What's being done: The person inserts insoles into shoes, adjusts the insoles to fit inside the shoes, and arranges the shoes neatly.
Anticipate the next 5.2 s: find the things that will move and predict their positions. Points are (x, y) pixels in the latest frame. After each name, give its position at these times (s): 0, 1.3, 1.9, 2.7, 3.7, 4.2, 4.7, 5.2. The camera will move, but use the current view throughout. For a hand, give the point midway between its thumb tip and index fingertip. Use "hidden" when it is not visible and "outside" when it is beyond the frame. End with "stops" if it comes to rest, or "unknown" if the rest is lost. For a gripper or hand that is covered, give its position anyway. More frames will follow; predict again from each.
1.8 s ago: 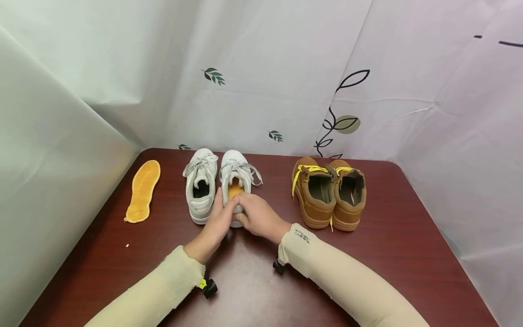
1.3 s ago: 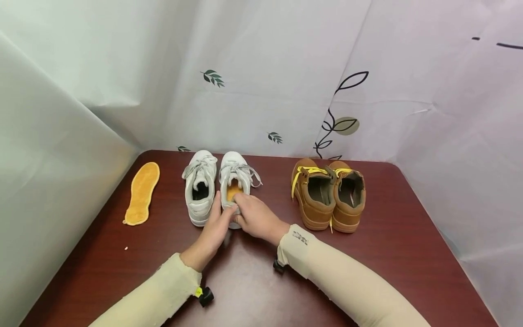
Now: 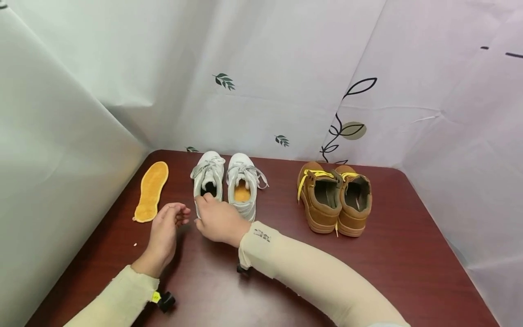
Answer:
white sneaker: (208, 183) (192, 180) (193, 180) (260, 189) (279, 215) (279, 219) stops
left hand: (175, 207) (177, 187) (178, 192) (232, 201) (265, 221) stops
right hand: (192, 209) (200, 226) (212, 233) (265, 254) (275, 267) (274, 261) (271, 258) (276, 214)

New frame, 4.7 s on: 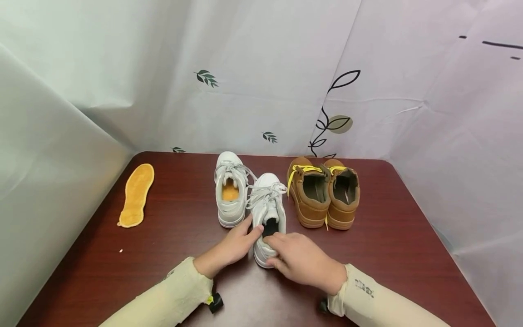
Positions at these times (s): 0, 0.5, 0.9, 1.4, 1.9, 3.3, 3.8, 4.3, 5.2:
orange insole: (136, 194) (136, 194) (136, 194) (136, 194) (136, 194) (139, 187) (144, 196) (145, 207) (151, 211)
left hand: (253, 220) (253, 220) (253, 219) (253, 220) (250, 228) (133, 201) (138, 217) (141, 200) (147, 203)
right hand: (261, 257) (265, 212) (264, 204) (268, 199) stops

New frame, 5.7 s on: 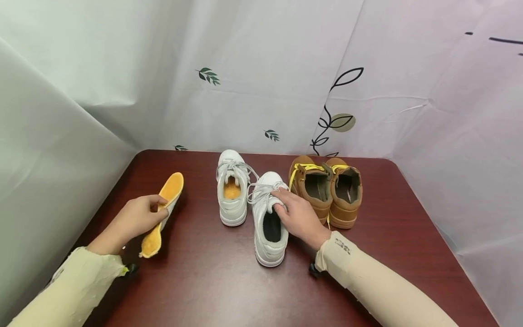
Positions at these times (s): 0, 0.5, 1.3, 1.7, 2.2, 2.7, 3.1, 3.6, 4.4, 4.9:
white sneaker: (270, 218) (271, 218) (270, 210) (269, 211) (269, 211) (270, 211) (270, 211) (270, 210) (270, 204) (270, 202)
orange insole: (163, 213) (184, 223) (241, 253) (250, 250) (258, 246) (264, 241) (264, 239) (266, 238) (275, 255) (277, 246)
left hand: (160, 209) (181, 221) (239, 251) (250, 248) (258, 245) (269, 236) (273, 229) (270, 228) (277, 240) (274, 233)

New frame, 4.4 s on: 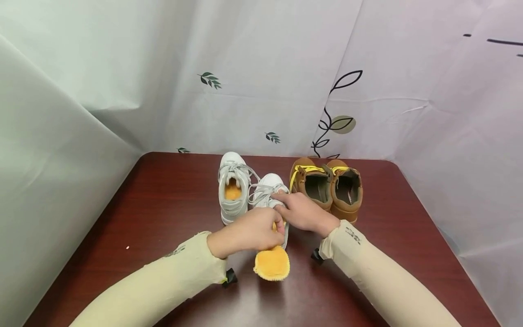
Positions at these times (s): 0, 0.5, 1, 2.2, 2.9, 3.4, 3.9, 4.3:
orange insole: (273, 254) (275, 246) (277, 252) (279, 250) (279, 249) (277, 242) (278, 239) (277, 235)

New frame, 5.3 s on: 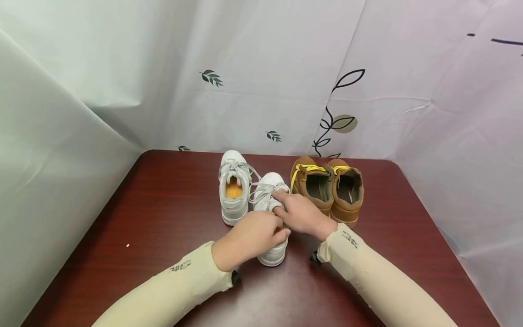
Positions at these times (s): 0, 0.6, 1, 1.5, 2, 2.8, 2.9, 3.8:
orange insole: hidden (273, 227) (273, 227) (274, 227) (272, 231) (272, 228) (273, 229) (272, 241)
left hand: (278, 237) (275, 254) (270, 258) (274, 254) (256, 231) (251, 219) (251, 218) (245, 216)
right hand: (269, 200) (268, 201) (269, 201) (269, 201) (269, 204) (266, 261) (266, 263) (262, 277)

